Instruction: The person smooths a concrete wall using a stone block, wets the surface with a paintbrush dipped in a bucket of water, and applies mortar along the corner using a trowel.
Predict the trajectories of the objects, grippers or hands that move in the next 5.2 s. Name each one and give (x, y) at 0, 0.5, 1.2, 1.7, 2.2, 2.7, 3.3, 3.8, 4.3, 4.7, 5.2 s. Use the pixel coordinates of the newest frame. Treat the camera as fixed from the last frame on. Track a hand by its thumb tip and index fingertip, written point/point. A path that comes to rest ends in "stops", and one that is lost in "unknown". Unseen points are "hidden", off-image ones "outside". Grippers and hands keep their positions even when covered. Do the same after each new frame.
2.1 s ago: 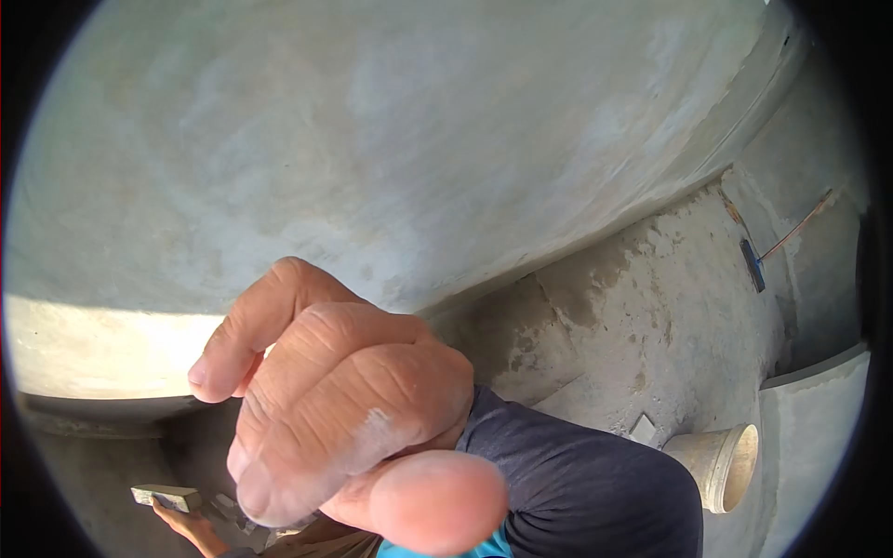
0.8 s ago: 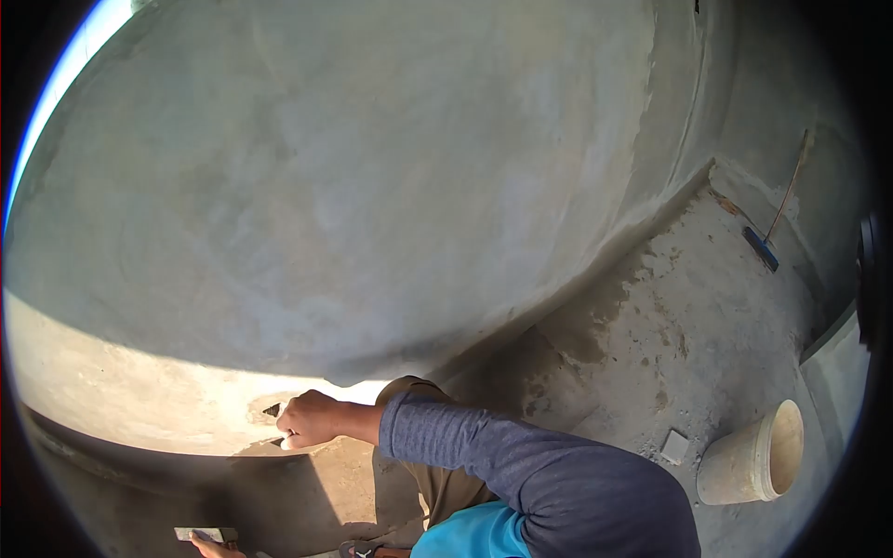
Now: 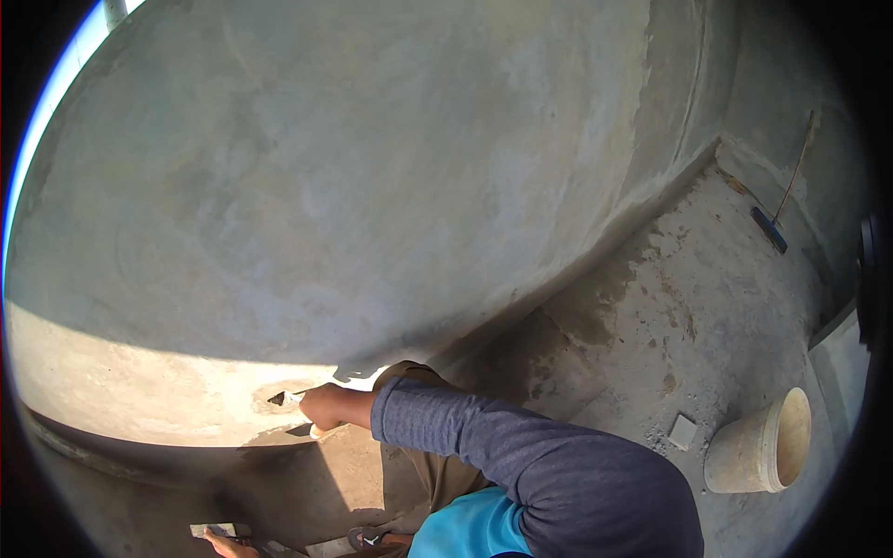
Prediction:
grey rectangular smoothing block: (219, 530) (218, 532) (194, 556) outside outside outside outside outside outside (181, 540) (211, 497)
left hand: (201, 522)/(213, 520) (200, 525)/(211, 522) outside/(174, 551) outside outside outside outside outside outside (173, 542)/(183, 553) unknown
right hand: (320, 434)/(321, 412) (319, 429)/(317, 415) (314, 424)/(308, 415) (281, 393)/(285, 389) (282, 376)/(289, 374) (290, 378)/(296, 372) (308, 374)/(315, 368) (302, 377)/(310, 370) (237, 386)/(232, 381) (79, 397)/(75, 386) unknown

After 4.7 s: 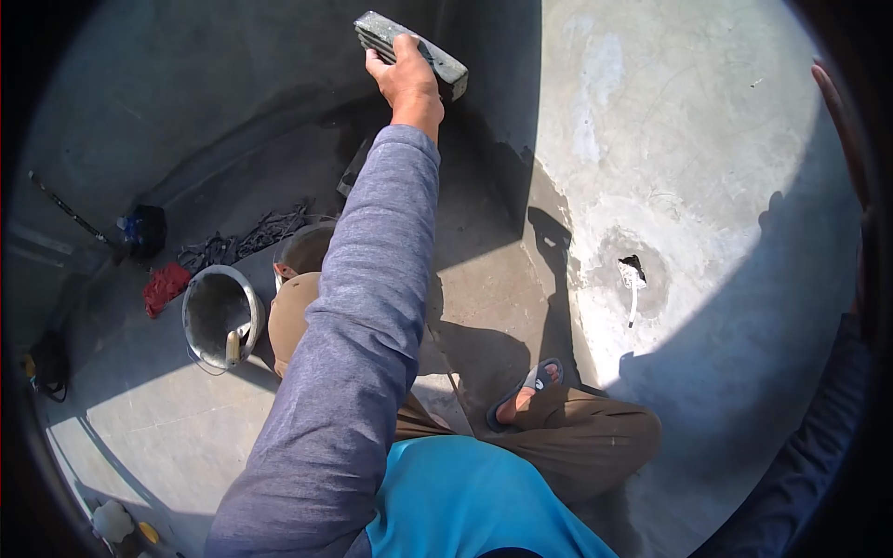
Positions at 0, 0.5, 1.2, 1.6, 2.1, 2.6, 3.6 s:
grey rectangular smoothing block: (412, 53) (486, 116) (542, 175) (506, 162) (513, 173) (504, 146) (538, 182)

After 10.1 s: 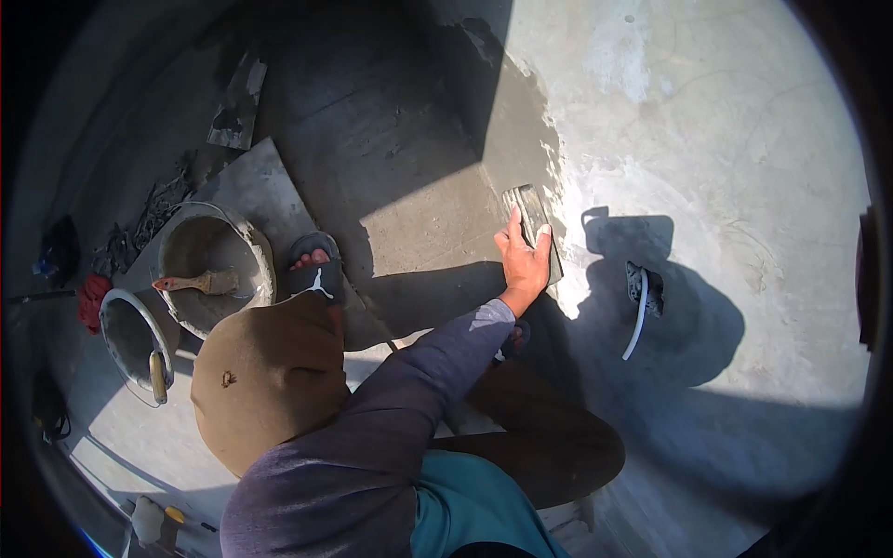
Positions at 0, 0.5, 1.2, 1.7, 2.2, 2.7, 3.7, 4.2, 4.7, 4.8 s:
grey rectangular smoothing block: hidden (531, 216) (483, 106) (464, 61) (447, 38) (475, 82) (481, 140) (488, 111) (487, 289) (456, 254)

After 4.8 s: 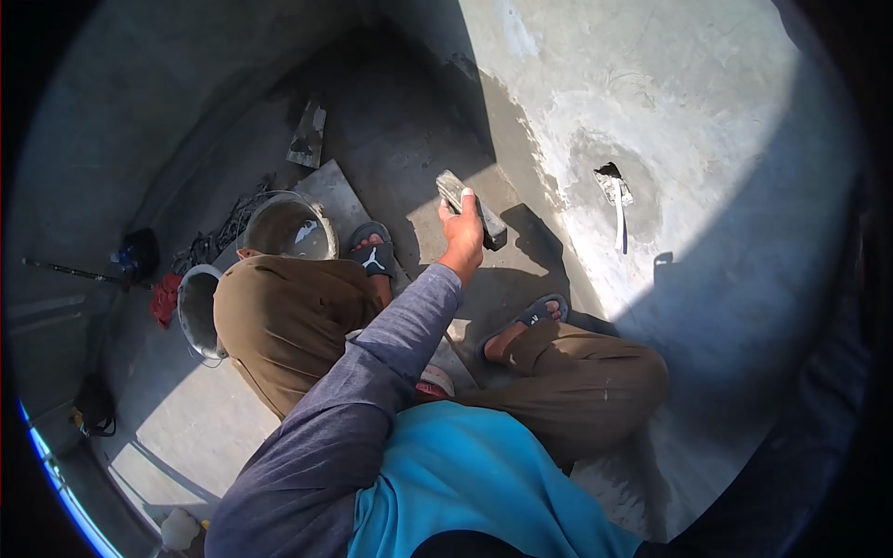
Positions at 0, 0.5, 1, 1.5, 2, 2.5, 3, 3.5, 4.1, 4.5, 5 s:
grey rectangular smoothing block: (472, 208) (140, 159) (180, 152) (116, 174) (106, 185) (118, 213) (91, 263) (74, 235) (87, 255) (74, 276) (77, 283)
paintbrush with wooden handle: (246, 252) (246, 252) (246, 252) (246, 252) (246, 252) (246, 252) (246, 252) (246, 252) (262, 255) (273, 258) (288, 260)
left hand: (467, 188)/(445, 196) (93, 166)/(122, 136) (132, 147)/(172, 123) (86, 191)/(112, 142) (63, 206)/(94, 159) (83, 223)/(107, 187) (54, 281)/(71, 237) (44, 251)/(59, 207) (55, 286)/(61, 248) (54, 298)/(56, 269) (54, 307)/(58, 284)

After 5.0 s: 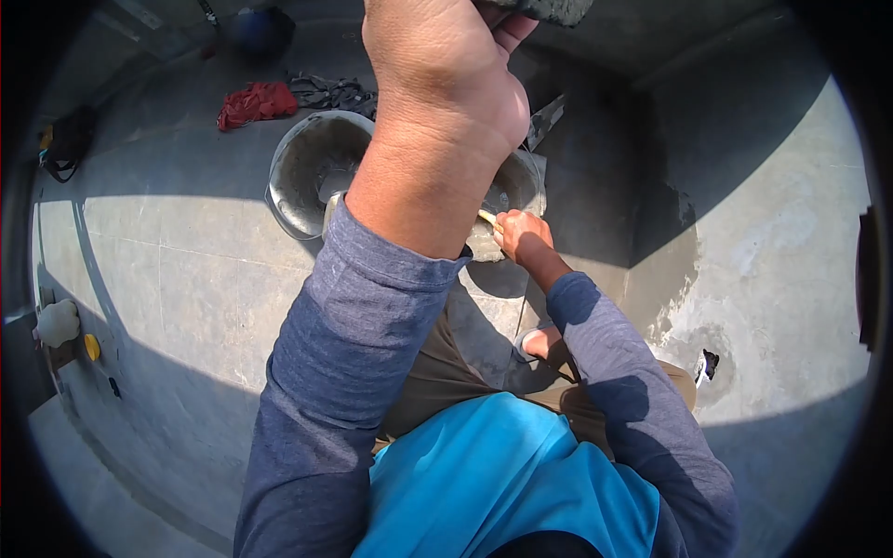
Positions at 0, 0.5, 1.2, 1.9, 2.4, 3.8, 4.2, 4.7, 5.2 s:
grey rectangular smoothing block: (541, 10) (556, 10) outside outside outside hidden outside outside (576, 13)
paintbrush with wooden handle: (488, 218) (493, 210) (513, 206) (505, 211) (498, 213) (518, 206) (576, 153) (725, 69) (755, 65)
right hand: (495, 229)/(500, 222) (511, 202)/(517, 203) (524, 212)/(532, 209) (518, 233)/(514, 210) (504, 210)/(510, 213) (531, 235)/(537, 233) (587, 198)/(590, 192) (706, 110)/(714, 110) (738, 96)/(744, 98)

